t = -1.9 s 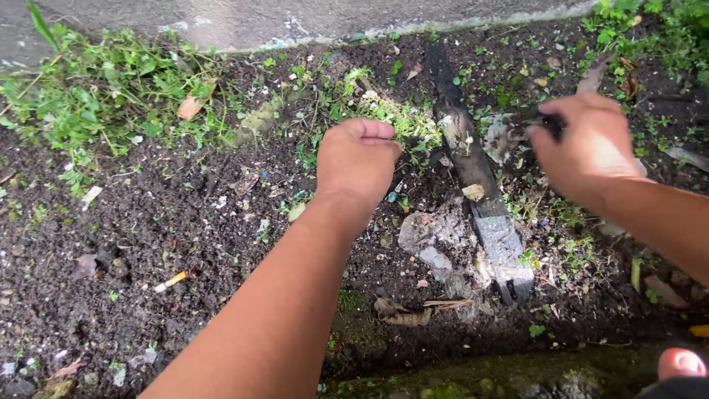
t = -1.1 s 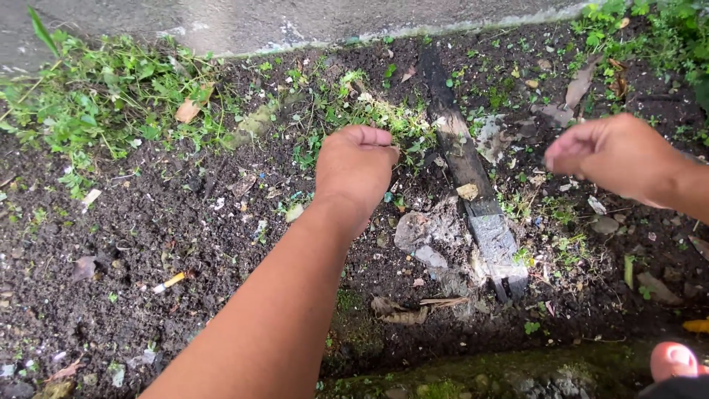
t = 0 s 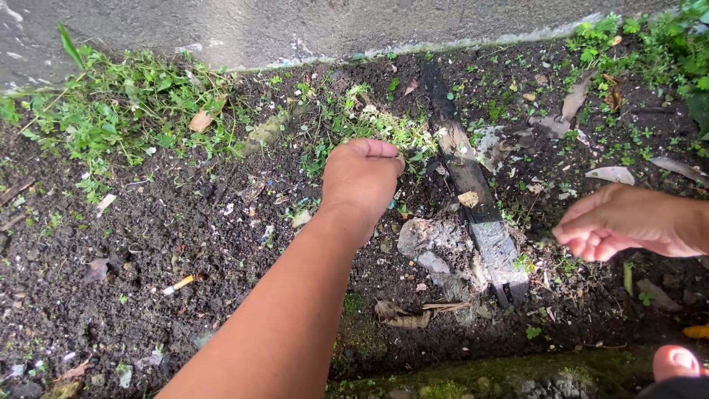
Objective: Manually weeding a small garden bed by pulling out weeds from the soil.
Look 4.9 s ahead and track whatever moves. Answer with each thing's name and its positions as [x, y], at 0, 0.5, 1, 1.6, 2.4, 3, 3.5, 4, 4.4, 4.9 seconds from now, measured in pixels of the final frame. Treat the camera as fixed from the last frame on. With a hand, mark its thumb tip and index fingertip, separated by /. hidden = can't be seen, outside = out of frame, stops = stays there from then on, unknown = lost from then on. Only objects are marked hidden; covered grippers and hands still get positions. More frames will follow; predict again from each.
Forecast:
clump of light green leafy weeds: [397, 129] [397, 129] [397, 129] [397, 129] [397, 129] [397, 129] [397, 129] [397, 129] [397, 129] [380, 132]
left hand: [401, 164]/[397, 158] [402, 168]/[398, 162] [402, 170]/[398, 162] [402, 175]/[400, 166] [403, 176]/[401, 168] [406, 179]/[404, 173] [404, 187]/[402, 180] [394, 181]/[392, 174] [363, 199]/[358, 193] [342, 212]/[337, 209]
right hand: [555, 229]/[565, 242] [555, 266]/[590, 272] [515, 258]/[546, 269] [552, 262]/[580, 264] [578, 256]/[612, 255] [639, 305]/[674, 300] [545, 288]/[569, 296] [529, 329]/[542, 330] [421, 216]/[421, 196] [379, 142]/[385, 120]

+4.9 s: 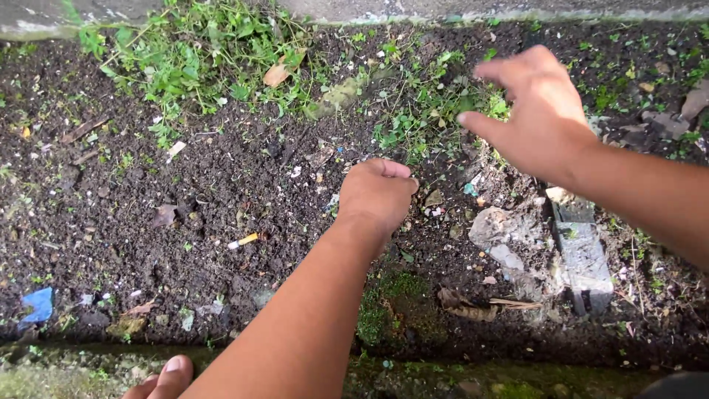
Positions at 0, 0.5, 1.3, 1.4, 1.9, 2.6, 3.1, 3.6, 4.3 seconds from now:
clump of light green leafy weeds: [465, 106] [439, 111] hidden hidden hidden hidden hidden hidden hidden
tuft of thin-stemmed green weeds: [412, 113] [412, 113] [412, 113] [412, 113] [412, 113] [412, 102] [373, 90] hidden hidden
left hand: [414, 185]/[408, 182] [426, 131]/[415, 141] [344, 47]/[342, 56] [336, 45]/[330, 58] [349, 77]/[350, 70] [382, 117]/[400, 104] [365, 71]/[363, 66] [371, 79]/[358, 72] [368, 128]/[378, 129]
right hand: [467, 116]/[474, 93] [472, 110]/[459, 95] [426, 144]/[417, 64] [440, 130]/[428, 90] [420, 127]/[431, 107] [465, 110]/[471, 106] [511, 103]/[512, 84] [527, 106]/[517, 106] [490, 66]/[489, 51]

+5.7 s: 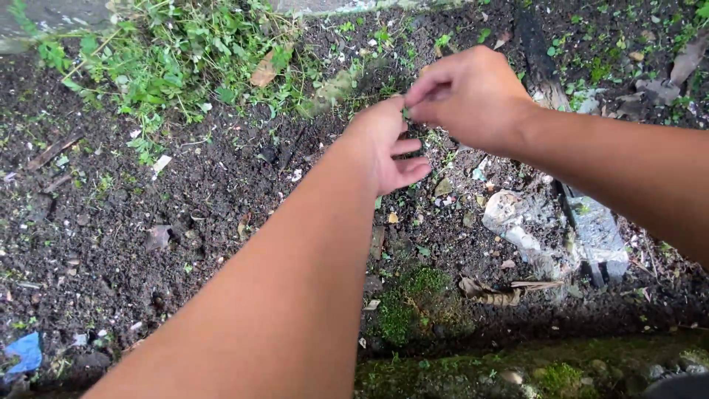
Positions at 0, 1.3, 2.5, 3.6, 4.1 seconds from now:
right hand: [418, 114]/[414, 104] [506, 122]/[508, 109] [412, 170]/[397, 129] [450, 214]/[445, 165] [436, 215]/[432, 150]

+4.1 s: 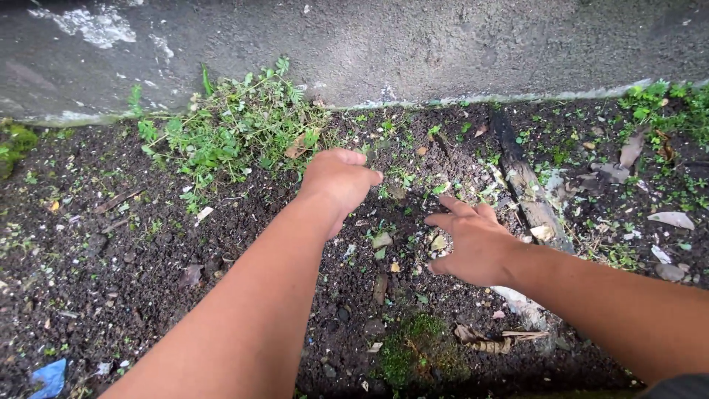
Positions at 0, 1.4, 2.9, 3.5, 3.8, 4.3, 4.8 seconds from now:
left hand: [379, 178]/[363, 162] [335, 129]/[333, 126] [428, 182]/[428, 195] [276, 49]/[246, 66] [305, 88]/[288, 53] [325, 130]/[309, 102] [382, 174]/[379, 168]
right hand: [436, 271]/[432, 218] [498, 228]/[522, 190] [430, 249]/[431, 199] [450, 256]/[445, 222] [453, 260]/[447, 228] [457, 249]/[459, 208] [438, 226]/[439, 185]

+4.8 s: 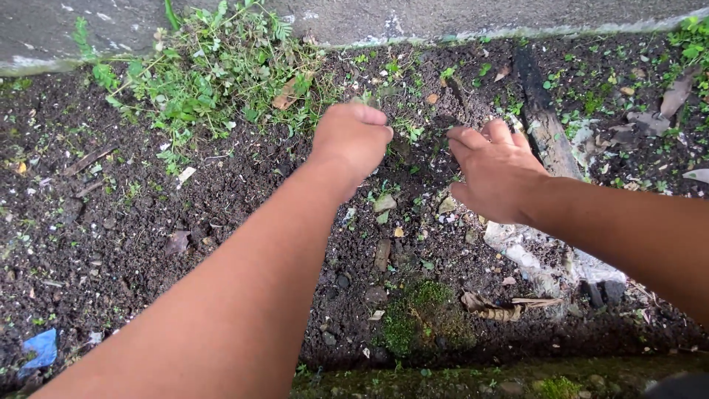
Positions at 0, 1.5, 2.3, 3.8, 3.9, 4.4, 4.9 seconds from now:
left hand: [389, 132]/[385, 123] outside/[266, 10] [366, 117]/[357, 87] [377, 166]/[380, 148] [381, 175]/[383, 155] [376, 194]/[380, 174] [352, 194]/[362, 182]
right hand: [452, 191]/[454, 144] [430, 201]/[424, 166] [447, 203]/[431, 194] [441, 211]/[424, 184] [437, 219]/[423, 183] [455, 196]/[459, 150] [455, 228]/[433, 204]

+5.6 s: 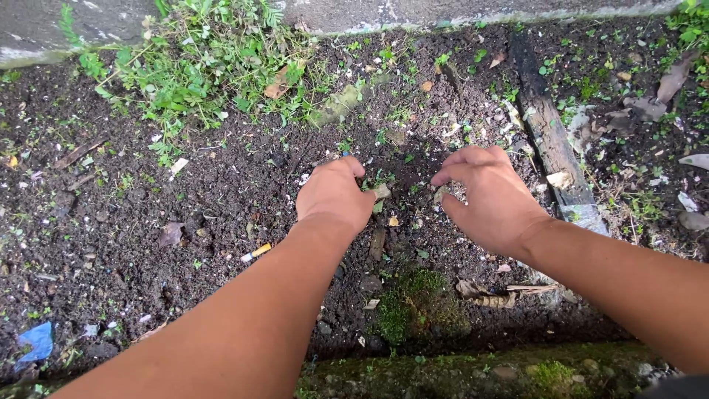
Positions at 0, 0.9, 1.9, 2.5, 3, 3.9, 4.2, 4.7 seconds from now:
left hand: [370, 197]/[360, 176] [273, 84]/[270, 64] unknown
right hand: [445, 202]/[436, 185] [423, 188]/[418, 143] [416, 171]/[409, 145] [433, 170]/[424, 149] [409, 121]/[415, 63] [406, 101]/[440, 49] [331, 97]/[340, 24] [439, 79]/[477, 50]

